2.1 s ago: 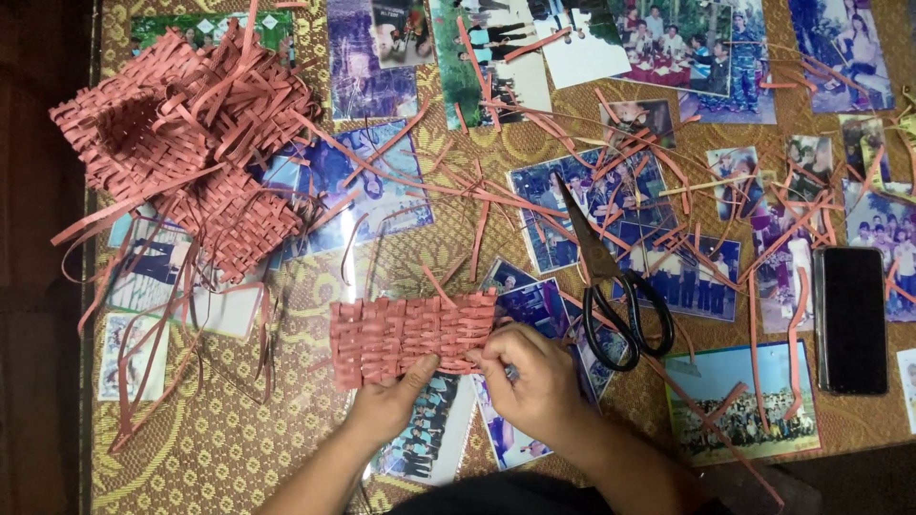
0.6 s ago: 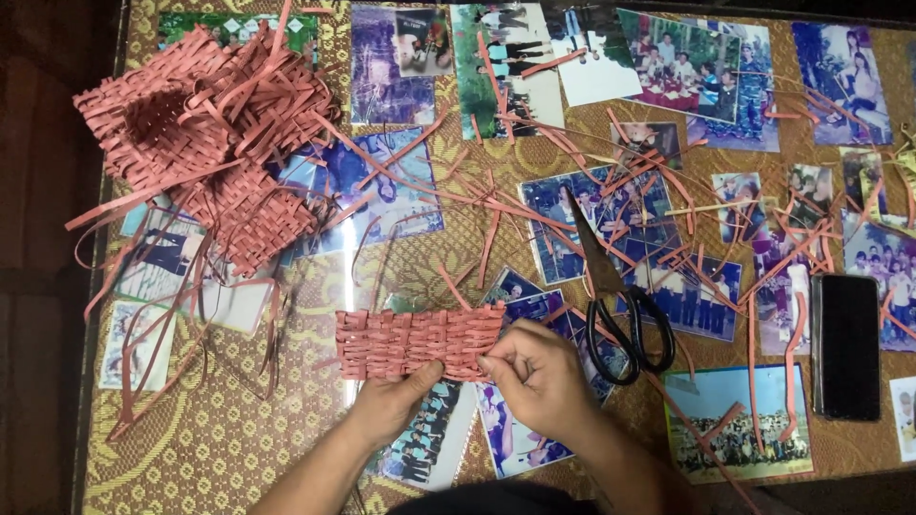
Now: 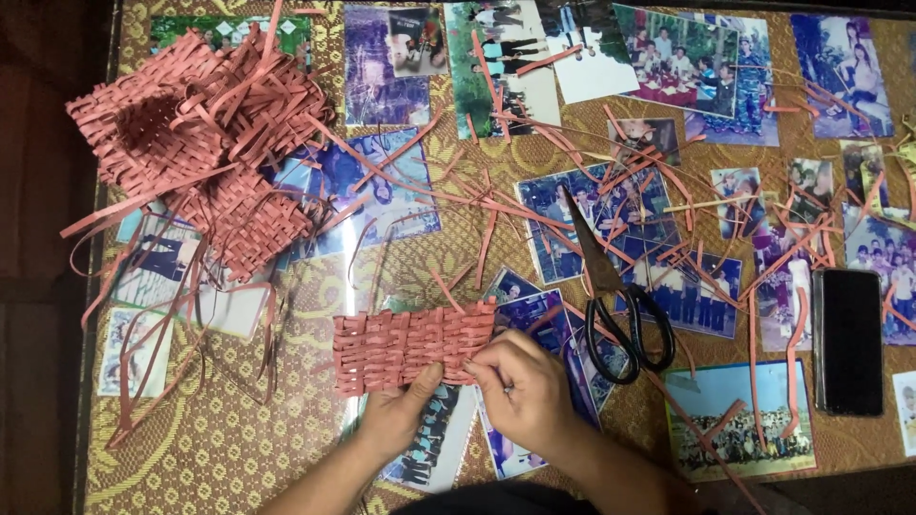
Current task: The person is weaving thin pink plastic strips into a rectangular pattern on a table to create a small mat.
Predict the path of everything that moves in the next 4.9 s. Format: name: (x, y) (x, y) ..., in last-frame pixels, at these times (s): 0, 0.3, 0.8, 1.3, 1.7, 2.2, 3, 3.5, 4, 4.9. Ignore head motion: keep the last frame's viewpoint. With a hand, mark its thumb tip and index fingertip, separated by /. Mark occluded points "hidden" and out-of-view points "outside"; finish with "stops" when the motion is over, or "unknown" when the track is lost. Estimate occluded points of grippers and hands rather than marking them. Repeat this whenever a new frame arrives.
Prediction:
small rectangular pink woven mat: (412, 348) (407, 333) (406, 341) (402, 351) (414, 346) (425, 317) (472, 336) (491, 358) (480, 345) (485, 352)
left hand: (433, 372)/(405, 420) (418, 360)/(423, 403) (422, 368)/(403, 419) (422, 382)/(410, 430) (441, 376)/(410, 429) (413, 340)/(424, 344) (458, 366)/(468, 360) (476, 386)/(477, 394) (456, 368)/(467, 377) (464, 381)/(481, 354)
right hand: (473, 362)/(481, 373) (491, 352)/(500, 364) (483, 355)/(496, 367) (471, 367)/(492, 373) (473, 361)/(483, 368) (467, 373)/(467, 379) (476, 348)/(477, 355) (517, 342)/(517, 345) (486, 365)/(471, 366) (497, 350)/(487, 343)

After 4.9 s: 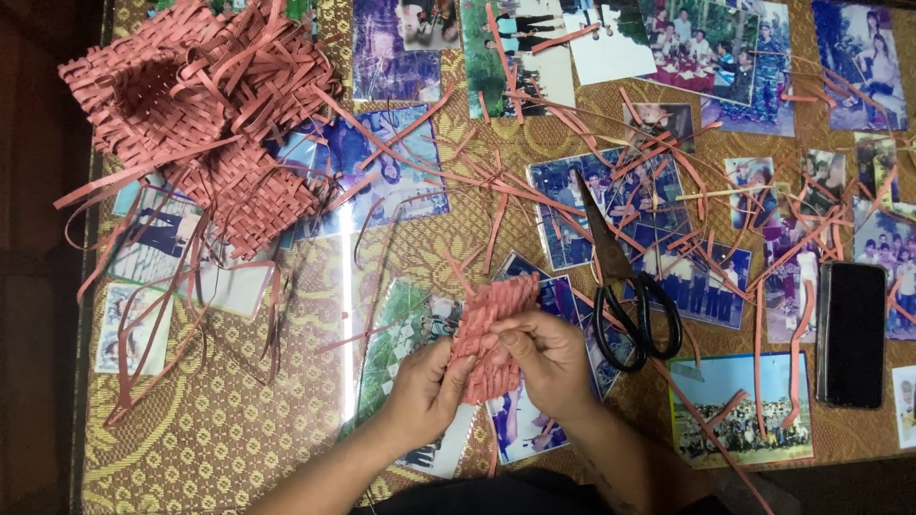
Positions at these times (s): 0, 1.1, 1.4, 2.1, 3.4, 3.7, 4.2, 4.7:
small rectangular pink woven mat: (492, 336) (447, 316) (448, 316) (452, 328) (473, 311) stops
left hand: (471, 364)/(488, 338) (435, 337)/(449, 317) (439, 342)/(449, 318) (448, 351)/(457, 353) (441, 340)/(453, 334) (443, 341)/(457, 344) (450, 353)/(460, 341) (453, 360)/(460, 351)
right hand: (504, 334)/(494, 327) (484, 350)/(479, 350) (483, 350)/(479, 353) (470, 350)/(466, 358) (468, 340)/(488, 360) (472, 344)/(498, 363) (475, 344)/(504, 366) (470, 346)/(484, 362)

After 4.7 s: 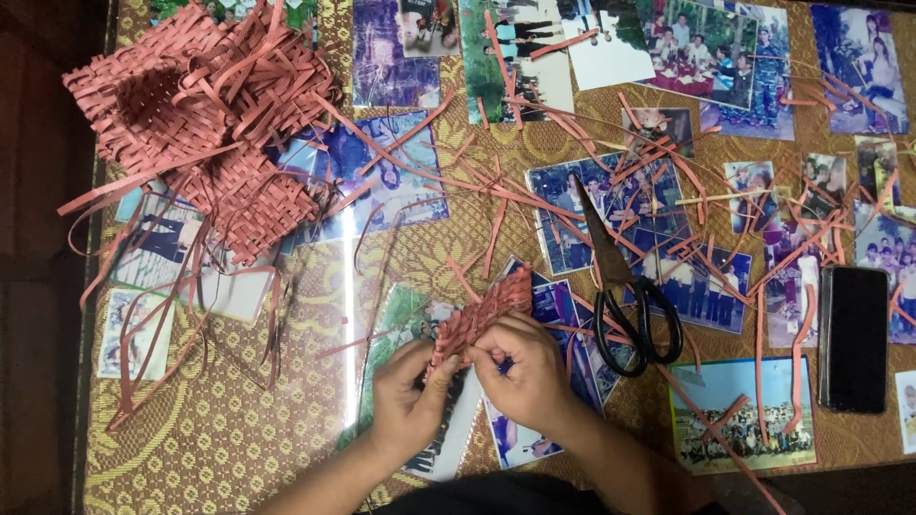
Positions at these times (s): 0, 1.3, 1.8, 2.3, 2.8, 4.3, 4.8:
small rectangular pink woven mat: (479, 318) (470, 322) (471, 325) (471, 324) (474, 323) (459, 329) (460, 326)
left hand: (455, 362)/(461, 353) (437, 350)/(439, 360) (441, 350)/(445, 352) (438, 353)/(447, 335) (447, 357)/(445, 370) (432, 353)/(457, 345) (452, 357)/(465, 338)
right hand: (472, 348)/(486, 364) (469, 352)/(486, 361) (468, 354)/(489, 364) (476, 355)/(495, 375) (478, 357)/(497, 373) (469, 362)/(474, 363) (468, 361)/(468, 358)

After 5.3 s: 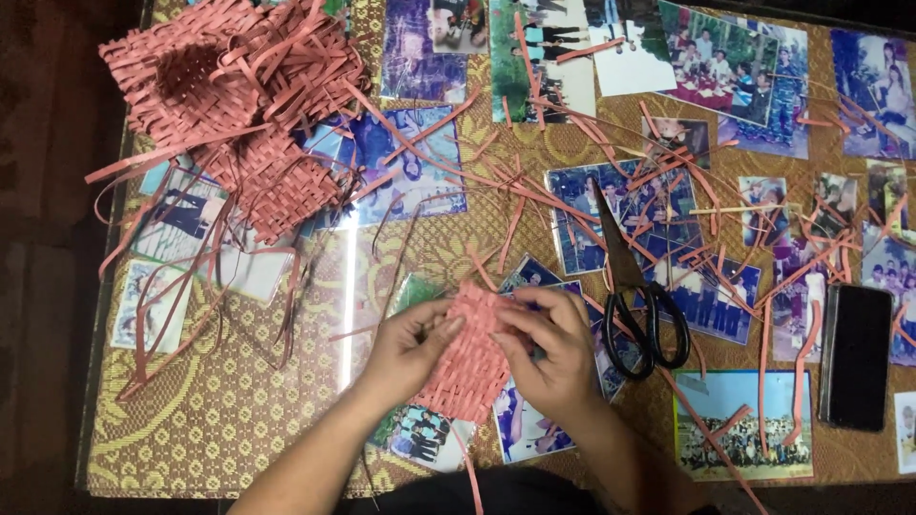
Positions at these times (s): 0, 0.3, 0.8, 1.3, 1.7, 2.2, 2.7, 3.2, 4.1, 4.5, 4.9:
small rectangular pink woven mat: (469, 353) (475, 344) (480, 351) (484, 360) (496, 356) (495, 364) (485, 338) (417, 268) (435, 265) (437, 273) (441, 260)
left hand: (461, 322)/(464, 297) (453, 327)/(465, 302) (484, 365)/(488, 317) (487, 357)/(493, 344) (497, 379)/(505, 349) (490, 385)/(501, 362) (474, 355)/(479, 312) (419, 311)/(384, 245) (453, 340)/(423, 353) (460, 331)/(436, 363) (452, 322)/(452, 309)
right hand: (499, 329)/(499, 310) (488, 332)/(492, 301) (487, 345)/(495, 307) (496, 333)/(492, 326) (517, 320)/(509, 324) (517, 324)/(516, 327) (516, 315)/(504, 321) (468, 373)/(464, 365) (526, 368)/(513, 364) (491, 348)/(478, 352) (541, 346)/(522, 343)

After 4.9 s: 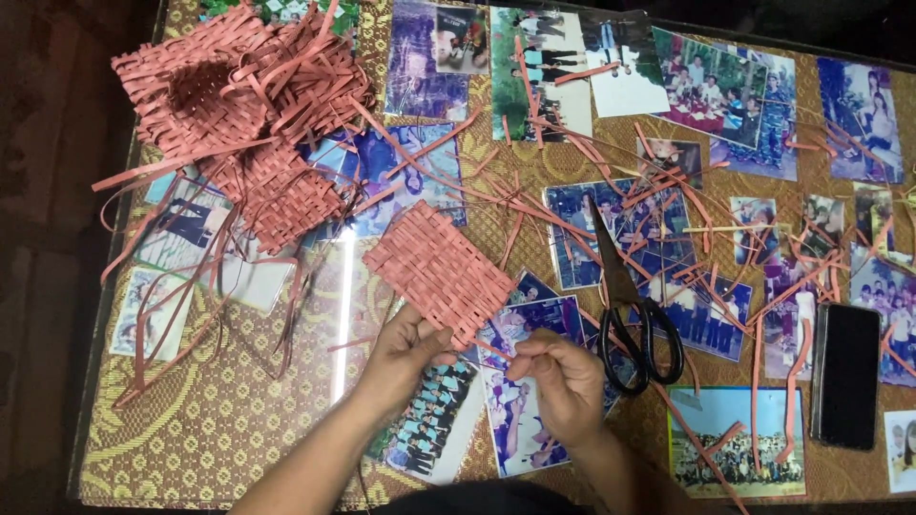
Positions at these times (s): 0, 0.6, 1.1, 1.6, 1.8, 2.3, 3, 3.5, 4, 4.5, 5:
small rectangular pink woven mat: (438, 272) (450, 294) (430, 302) (426, 297) (423, 296) (445, 301) (447, 305) (450, 310) (454, 319) (435, 301) (431, 313)
left hand: (448, 334)/(448, 320) (458, 340)/(461, 326) (437, 322)/(458, 335) (437, 319)/(460, 347) (433, 321)/(437, 374) (446, 331)/(473, 339) (447, 340)/(466, 346) (455, 348)/(477, 365) (460, 351)/(475, 353) (446, 336)/(468, 344) (447, 345)/(449, 312)
right hand: (536, 359)/(518, 355) (499, 349)/(486, 339) (472, 356)/(468, 352) (528, 330)/(514, 336) (493, 333)/(492, 347) (488, 337)/(500, 358) (496, 335)/(511, 355) (495, 335)/(518, 359) (497, 344)/(519, 364) (502, 334)/(507, 328) (493, 333)/(496, 337)

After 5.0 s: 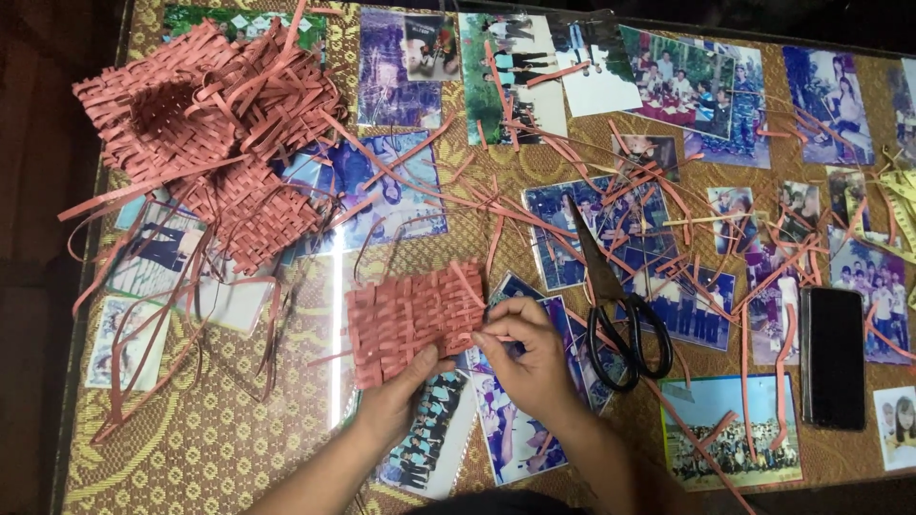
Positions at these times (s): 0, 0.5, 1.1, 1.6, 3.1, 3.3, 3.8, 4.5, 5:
small rectangular pink woven mat: (415, 322) (413, 326) (407, 323) (409, 331) (406, 294) (415, 295) (452, 292) (471, 318) (499, 339)
left hand: (432, 353)/(433, 320) (442, 347)/(443, 367) (431, 358)/(439, 350) (435, 362)/(439, 371) (401, 332)/(410, 339) (404, 337)/(425, 312) (437, 351)/(442, 333) (459, 376)/(468, 360) (469, 387)/(476, 392)
right hand: (478, 339)/(482, 342) (473, 345)/(486, 357) (482, 349)/(485, 354) (476, 347)/(485, 354) (482, 371)/(472, 370) (472, 385)/(470, 381) (462, 391)/(466, 380) (464, 358)/(458, 347) (512, 337)/(505, 336)

